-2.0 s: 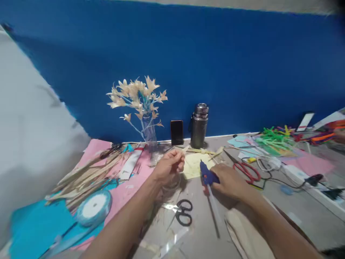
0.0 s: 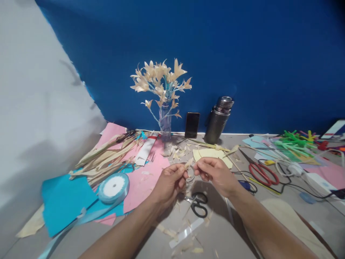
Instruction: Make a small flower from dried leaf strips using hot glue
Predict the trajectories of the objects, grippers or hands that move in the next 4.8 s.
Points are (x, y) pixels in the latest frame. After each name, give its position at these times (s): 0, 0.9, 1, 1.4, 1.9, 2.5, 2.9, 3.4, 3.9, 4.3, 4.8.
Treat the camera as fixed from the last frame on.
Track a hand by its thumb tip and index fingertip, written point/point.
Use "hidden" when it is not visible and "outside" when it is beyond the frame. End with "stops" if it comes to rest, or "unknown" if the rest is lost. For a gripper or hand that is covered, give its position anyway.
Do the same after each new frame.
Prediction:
small dried leaf flower on a stem: (189, 164) (166, 151) (167, 151) (169, 156) (182, 162) (184, 167) (186, 169) stops
small dried leaf petal: hidden (183, 151) (182, 152) (190, 152) (189, 162) (187, 166) stops
left hand: (187, 166)/(185, 177) (166, 154)/(163, 159) (167, 154)/(164, 159) (172, 156)/(170, 161) (182, 164)/(177, 168) (183, 169)/(182, 173) (184, 168)/(184, 171) (184, 168)/(183, 173) (184, 167)/(179, 175) (185, 168)/(181, 178) (185, 168)/(181, 177)
right hand: (196, 162)/(194, 170) (185, 152)/(185, 152) (185, 153)/(184, 152) (186, 153)/(187, 151) (187, 169)/(188, 163) (192, 172)/(188, 173) (192, 168)/(194, 172) (190, 168)/(193, 171) (188, 172)/(189, 173) stops

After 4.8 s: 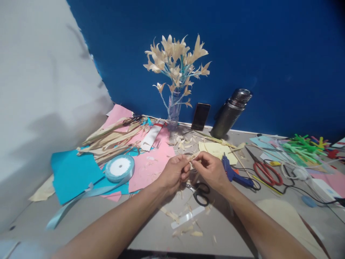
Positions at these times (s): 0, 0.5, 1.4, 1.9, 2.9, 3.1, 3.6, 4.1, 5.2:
left hand: (193, 157)/(187, 166) (193, 158)/(187, 166) (192, 158)/(187, 167) (192, 158)/(187, 167) (192, 159)/(187, 166) (191, 159)/(187, 165) (193, 158)/(187, 164) (194, 161)/(190, 164) (191, 165)/(188, 165)
right hand: (193, 162)/(195, 165) (193, 163)/(194, 166) (194, 162)/(194, 166) (194, 162)/(194, 166) (193, 164)/(193, 168) (192, 163)/(194, 167) (191, 162)/(192, 163) (192, 160)/(196, 163) (194, 159)/(198, 149)

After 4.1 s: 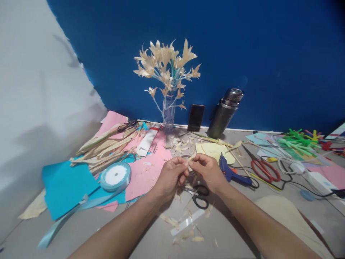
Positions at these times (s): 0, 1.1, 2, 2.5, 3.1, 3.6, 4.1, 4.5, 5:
small dried leaf petal: (192, 157) (191, 160) (194, 156) (188, 154) (193, 166) (194, 158) stops
left hand: (190, 165)/(186, 167) (188, 168)/(185, 169) (193, 166)/(191, 170) (192, 163)/(190, 168) (192, 168)/(190, 175) (193, 166)/(191, 173) (193, 168)/(188, 173) (191, 167)/(188, 171) (193, 165)/(190, 170)
right hand: (189, 163)/(193, 166) (191, 163)/(195, 152) (192, 161)/(195, 153) (200, 157)/(199, 159) (196, 167)/(193, 169) (193, 165)/(192, 167) (193, 166)/(195, 169) (192, 164)/(194, 168) (197, 161)/(197, 159)

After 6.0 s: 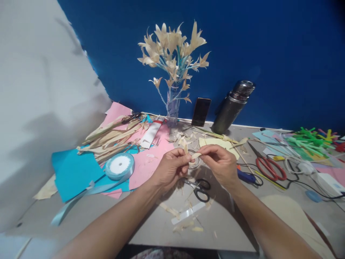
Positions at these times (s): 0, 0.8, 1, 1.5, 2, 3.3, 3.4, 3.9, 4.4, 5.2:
small dried leaf flower on a stem: (184, 146) (186, 149) (186, 149) (190, 152) (195, 155) (198, 158) (198, 158) (195, 162) (193, 167) (196, 164)
small dried leaf petal: (196, 155) (196, 154) (195, 154) (197, 156) (197, 160) (198, 155) (198, 155) (196, 161) (195, 165) (198, 161)
left hand: (193, 157)/(186, 159) (193, 156)/(185, 158) (193, 156)/(185, 158) (194, 156)/(193, 163) (198, 162)/(196, 165) (198, 162)/(195, 162) (197, 161)/(193, 160) (196, 162)/(192, 163) (194, 167)/(190, 165) (196, 163)/(193, 162)
right hand: (202, 155)/(202, 155) (212, 147)/(206, 158) (206, 151)/(203, 149) (200, 154)/(201, 156) (196, 156)/(199, 158) (195, 160)/(196, 161) (195, 160)/(198, 162) (196, 163)/(197, 162) (195, 166)/(194, 166) (196, 163)/(197, 163)

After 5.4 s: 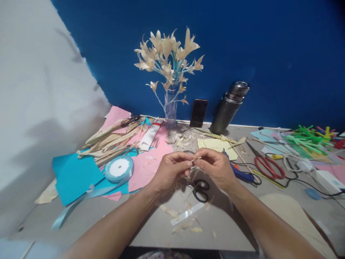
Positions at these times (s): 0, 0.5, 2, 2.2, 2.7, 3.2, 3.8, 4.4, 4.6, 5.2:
blue hot glue gun: (237, 172) (237, 172) (237, 172) (237, 172) (237, 172) (235, 167) (250, 161) (263, 160) (259, 158) (250, 152)
small dried leaf flower on a stem: (192, 162) (193, 155) (191, 157) (191, 156) (193, 175) (193, 183) stops
small dried leaf petal: (195, 159) (197, 153) (196, 153) (192, 151) (189, 154) (198, 145) (203, 143) (203, 140) (199, 134) (195, 126)
pale yellow paper sheet: (217, 147) (217, 147) (217, 147) (217, 147) (217, 147) (217, 147) (222, 152) stops
left hand: (195, 164)/(193, 161) (192, 162)/(194, 163) (186, 158)/(188, 162) (190, 157)/(189, 161) (189, 158)/(187, 163) (201, 148)/(195, 150) (203, 141)/(199, 141) (206, 140)/(200, 141) (202, 137)/(198, 138) (196, 130)/(192, 131)
right hand: (194, 162)/(194, 160) (194, 159)/(195, 161) (194, 157)/(193, 155) (196, 154)/(197, 156) (199, 173)/(200, 175) (238, 176)/(234, 166) (247, 171)/(239, 162) (261, 171)/(253, 162) (251, 169)/(246, 162) (246, 161)/(244, 153)

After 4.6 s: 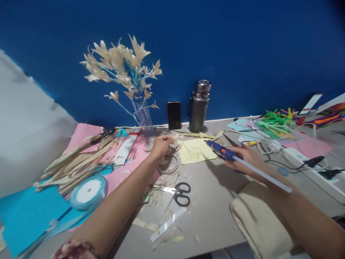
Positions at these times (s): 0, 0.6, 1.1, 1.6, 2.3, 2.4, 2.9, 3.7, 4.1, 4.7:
blue hot glue gun: (223, 153) (215, 148) (200, 164) (197, 165) (201, 165) (202, 164) (209, 162) (204, 180) stops
small dried leaf petal: (175, 137) (166, 131) (173, 149) (172, 150) (175, 152) (175, 153) (173, 150) (180, 147) (180, 141) (171, 145)
left hand: (177, 140)/(174, 141) (168, 135)/(165, 136) (175, 152)/(174, 154) (175, 154)/(175, 156) (178, 156)/(175, 157) (177, 156)/(175, 156) (175, 153)/(174, 154) (180, 155)/(178, 157) (178, 165)/(181, 146) (166, 160)/(171, 163)
right hand: (223, 164)/(220, 157) (218, 157)/(216, 149) (201, 177)/(197, 170) (199, 178)/(199, 175) (201, 179)/(198, 172) (202, 179)/(198, 172) (210, 175)/(205, 167) (179, 143)/(184, 150) (181, 140)/(188, 144) (172, 143)/(178, 149)

